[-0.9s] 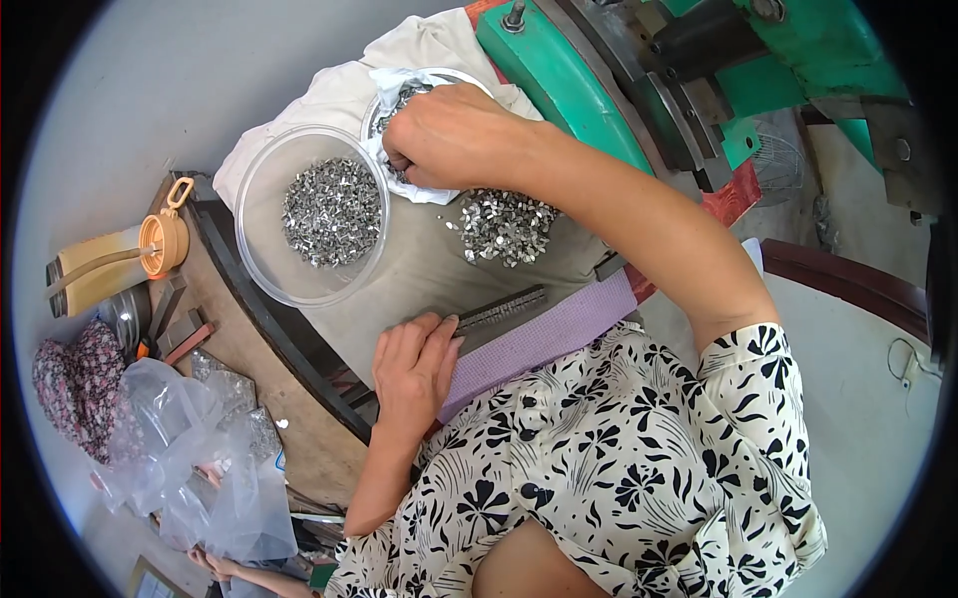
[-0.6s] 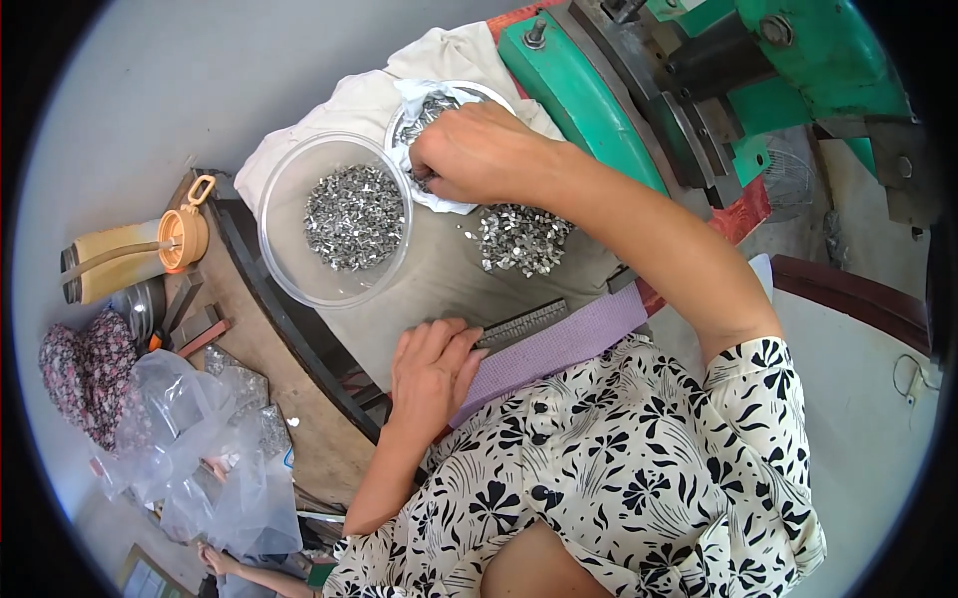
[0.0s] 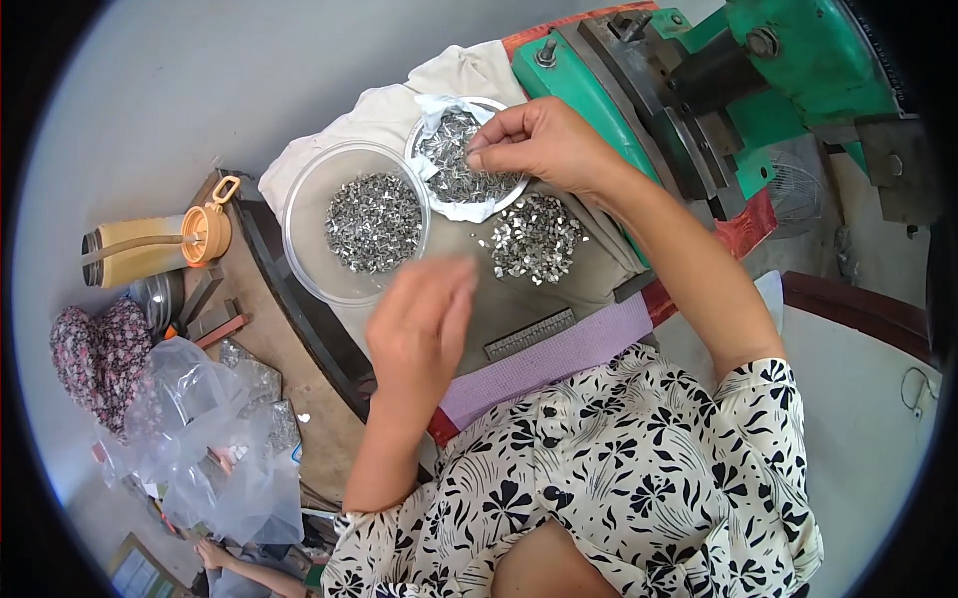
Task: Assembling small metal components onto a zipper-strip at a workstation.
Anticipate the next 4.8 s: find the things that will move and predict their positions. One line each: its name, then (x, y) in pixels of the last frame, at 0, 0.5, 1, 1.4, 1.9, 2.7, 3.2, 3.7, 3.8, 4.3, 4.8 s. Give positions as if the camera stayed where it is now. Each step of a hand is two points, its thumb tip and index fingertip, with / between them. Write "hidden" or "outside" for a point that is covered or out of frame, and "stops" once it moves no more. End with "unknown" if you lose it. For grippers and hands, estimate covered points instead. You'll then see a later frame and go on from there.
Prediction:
pinch of small metal pins: (467, 155) (473, 151) (480, 153) (477, 150) (489, 168) (506, 305) (472, 344) stops
left hand: (477, 290)/(471, 264) (473, 166)/(461, 145) (468, 154)/(462, 152) (466, 161)/(466, 157) (469, 238)/(474, 209) (483, 373)/(470, 351) stops
right hand: (466, 163)/(467, 159) (478, 143)/(469, 150) (483, 147)/(468, 153) (480, 149)/(473, 162) (494, 170)/(498, 165) (514, 309)/(518, 301) (482, 346)/(484, 333) (486, 350)/(482, 335) (485, 350)/(482, 334) (485, 349)/(488, 334) (487, 348)/(492, 334)

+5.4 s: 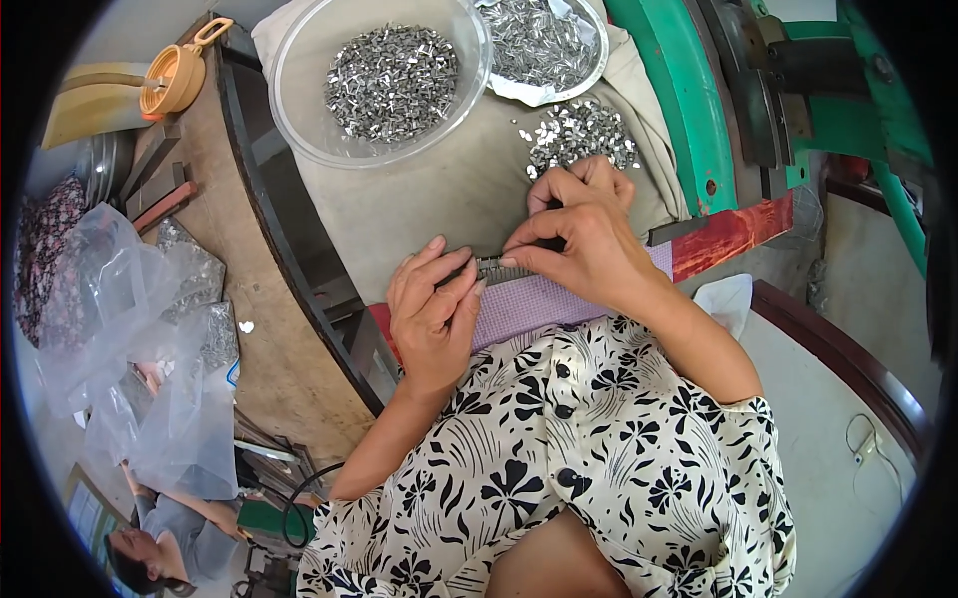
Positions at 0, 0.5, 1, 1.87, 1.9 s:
pinch of small metal pins: (500, 259) (528, 252) (533, 251) (570, 245) (570, 244)
right hand: (509, 265)/(519, 250) (535, 263)/(543, 243) (545, 262)/(552, 243) (581, 255)/(583, 239) (582, 254)/(582, 239)

